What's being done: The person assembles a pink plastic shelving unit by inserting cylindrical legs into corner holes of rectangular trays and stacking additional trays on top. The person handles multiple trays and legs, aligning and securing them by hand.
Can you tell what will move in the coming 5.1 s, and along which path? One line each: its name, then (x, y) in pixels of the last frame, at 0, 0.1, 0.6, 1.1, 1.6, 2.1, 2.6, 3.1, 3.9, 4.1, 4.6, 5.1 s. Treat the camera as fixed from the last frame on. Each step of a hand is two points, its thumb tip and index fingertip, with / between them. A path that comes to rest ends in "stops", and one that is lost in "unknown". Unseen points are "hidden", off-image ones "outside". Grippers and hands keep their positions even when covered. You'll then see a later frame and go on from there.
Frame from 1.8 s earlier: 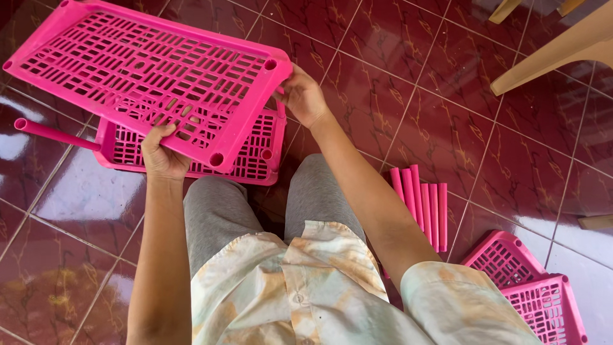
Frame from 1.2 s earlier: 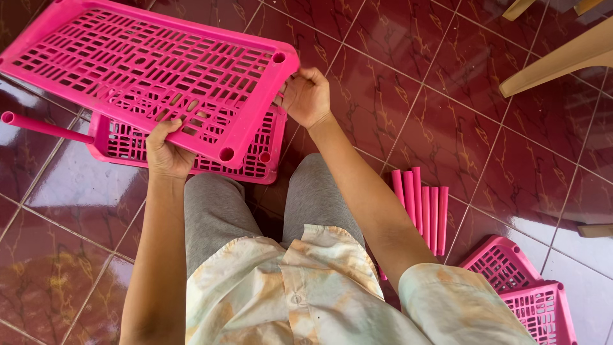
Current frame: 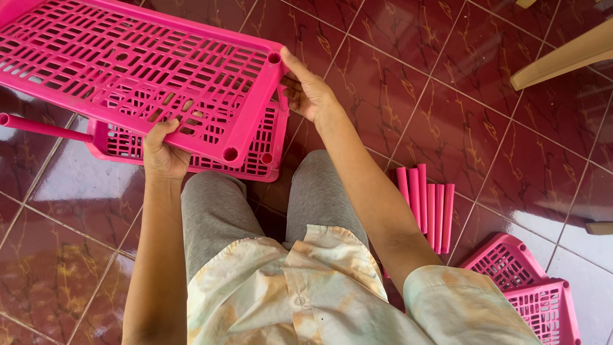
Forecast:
pink slotted plastic tray: (134, 69) (137, 71) (144, 76) (144, 76) (140, 83) (144, 86) (140, 85) (137, 90) (143, 98) (145, 98) (149, 84) (162, 85)
left hand: (173, 121)/(172, 100) (178, 122)/(177, 102) (191, 121)/(188, 105) (193, 120)/(189, 103) (193, 128)/(185, 108) (195, 135)/(189, 116) (202, 140)/(190, 118) (202, 144)/(188, 123) (206, 149)/(196, 129) (206, 150)/(197, 130) (207, 131)/(204, 119) (219, 128)/(220, 123)
right hand: (287, 53)/(281, 73) (276, 59)/(282, 74) (277, 66)/(282, 73) (288, 67)/(292, 58) (278, 86)/(287, 77) (275, 93)/(276, 85) (278, 98)/(280, 91) (276, 98)/(278, 91) (278, 104)/(281, 92) (283, 105)/(280, 89) (274, 159)/(267, 141) (266, 160)/(267, 146)

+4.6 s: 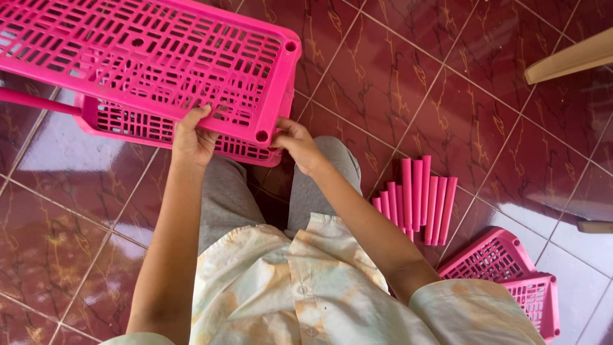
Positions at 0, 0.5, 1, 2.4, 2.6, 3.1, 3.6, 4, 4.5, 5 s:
pink slotted plastic tray: (142, 50) (157, 52) (167, 57) (155, 59) (151, 59) (148, 63) (218, 47) (287, 47) (306, 50) (312, 58)
pink slotted tray with four legs: (177, 125) (177, 125) (177, 125) (177, 125) (177, 125) (182, 141) (237, 123) (286, 115) (307, 118) (320, 122)
left hand: (205, 107)/(202, 93) (218, 105)/(219, 98) (273, 145)/(268, 132) (268, 148)/(269, 136) (258, 131)/(266, 136) (267, 136)/(270, 137) (206, 136)/(178, 130) (175, 143)/(156, 120) (217, 157)/(188, 129) (242, 168)/(221, 139)
right hand: (275, 141)/(268, 121) (267, 141)/(268, 127) (269, 140)/(271, 125) (273, 145)/(279, 129) (276, 144)/(276, 129) (278, 139)/(273, 134) (362, 84)/(359, 84) (425, 64)/(430, 61) (268, 131)/(240, 106) (239, 146)/(223, 127)

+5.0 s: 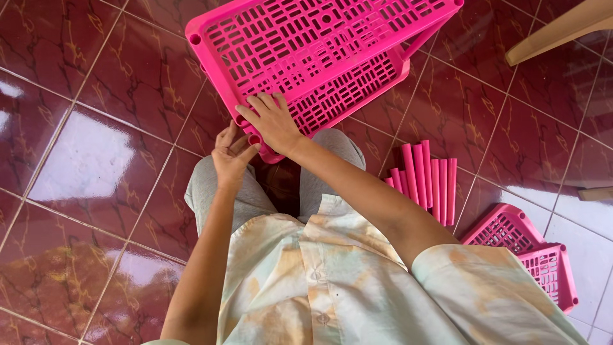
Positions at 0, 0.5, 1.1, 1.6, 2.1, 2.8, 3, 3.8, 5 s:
pink slotted plastic tray: (321, 34) (331, 36) (336, 35) (335, 38) (336, 39) (335, 37) (336, 38) (334, 35) (320, 33)
pink slotted tray with four legs: (330, 96) (336, 97) (334, 88) (333, 89) (333, 90) (332, 90) (332, 90) (332, 90) (325, 82)
left hand: (257, 146)/(236, 120) (233, 121)/(222, 106) (239, 87)/(232, 71) (233, 85)/(229, 75) (234, 87)/(227, 78) (231, 83)/(225, 68) (228, 82)/(227, 73) (228, 85)/(223, 75) (221, 107)/(224, 100)
right hand: (254, 125)/(239, 105) (273, 134)/(259, 112) (292, 139)/(277, 118) (292, 143)/(278, 125) (291, 146)/(276, 128) (293, 143)/(274, 122) (293, 144)/(274, 122) (267, 125)/(265, 112) (241, 120)/(231, 87)

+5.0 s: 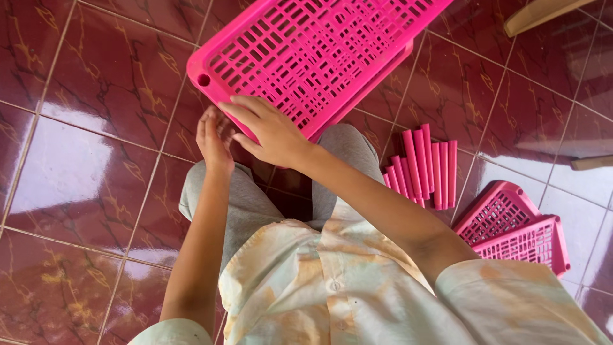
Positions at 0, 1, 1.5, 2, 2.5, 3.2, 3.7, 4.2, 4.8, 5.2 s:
pink slotted plastic tray: (324, 38) (309, 55) (303, 55) (303, 53) (329, 37) (279, 54) (274, 60) (261, 52) (262, 45) (262, 53)
pink slotted tray with four legs: (330, 91) (344, 91) (340, 90) (340, 90) (342, 94) (284, 127) (275, 128) (283, 118) (293, 103) (291, 109)
pink cylindrical leg: hidden hidden hidden hidden hidden hidden (414, 184) (414, 184) (412, 171) (452, 136)
left hand: (212, 116)/(214, 108) (277, 154)/(267, 137) (278, 151)/(268, 139) (278, 155)/(265, 137) (264, 143)/(272, 133) (143, 138)/(128, 144) (141, 131)/(130, 128) (300, 138)/(287, 115) (315, 119)/(318, 96) (310, 116)/(307, 101)
right hand: (238, 140)/(226, 105) (293, 141)/(271, 137) (287, 144)/(271, 139) (286, 144)/(269, 140) (288, 157)/(279, 147) (347, 110)/(349, 73) (351, 118)/(358, 98) (373, 149)/(396, 132) (386, 171)/(399, 152) (419, 133)/(438, 125)

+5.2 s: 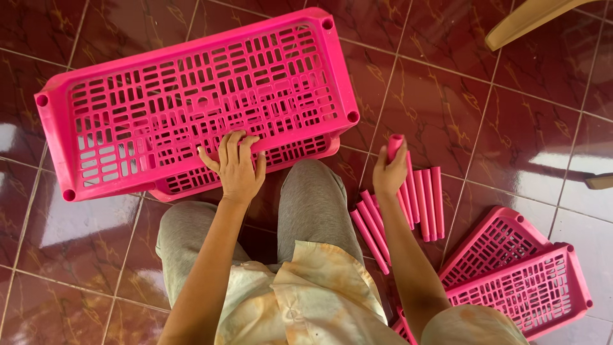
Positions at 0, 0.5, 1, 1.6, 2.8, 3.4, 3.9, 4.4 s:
pink slotted plastic tray: (201, 103) (167, 115) (121, 142) (119, 143) (118, 153) (126, 156) (128, 155) (130, 158)
pink slotted tray with four legs: (239, 149) (215, 158) (174, 179) (171, 182) (171, 186) (175, 188) stops
pink cylindrical leg: (394, 156) (374, 141) (286, 168) (312, 110) (281, 68) (261, 69) (245, 76) (247, 88)
left hand: (261, 151)/(254, 139) (244, 150)/(223, 135) (182, 169)/(169, 177) (195, 144)/(182, 132) (262, 103)/(255, 88) (264, 108)/(257, 98) (265, 113)/(261, 100) (266, 117)/(263, 101)
right hand: (384, 148)/(403, 137) (391, 113)/(394, 113) (291, 119)/(296, 105) (287, 82)/(303, 61) (263, 96)/(274, 70) (264, 106)/(267, 79) (263, 111)/(263, 85) (263, 111)/(270, 92)

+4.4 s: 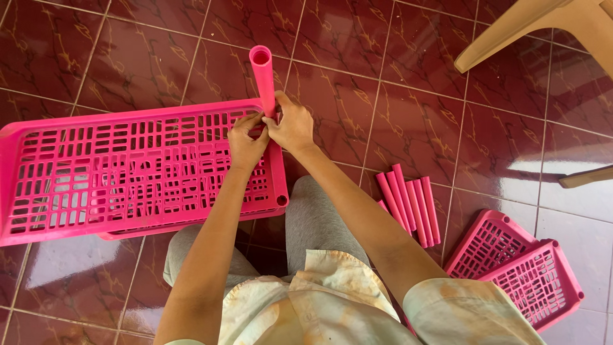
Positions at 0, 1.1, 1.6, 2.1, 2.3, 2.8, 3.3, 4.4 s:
pink slotted plastic tray: (144, 169) (155, 180) (156, 190) (154, 214) (154, 214) (154, 214) (158, 188) (155, 195)
pink slotted tray with four legs: (186, 199) (192, 203) (200, 214) (203, 235) stops
pink cylindrical leg: (265, 84) (298, 116) stops
pink cylindrical leg: (391, 220) (391, 220) (396, 238) (375, 205) (376, 225) (378, 190) (367, 164) (343, 200)
left hand: (268, 125)/(265, 111) (286, 203)/(287, 190) (289, 196)/(283, 187) (316, 212)/(309, 187) (323, 212)/(321, 186) (280, 168)/(277, 161) (287, 179)/(283, 168) (290, 181)/(285, 172)
right hand: (266, 120)/(271, 101) (363, 200)/(374, 187) (370, 192)/(373, 182) (404, 118)/(405, 104) (397, 120)/(397, 109) (318, 163)/(313, 155) (309, 154)/(316, 140) (296, 182)/(298, 171)

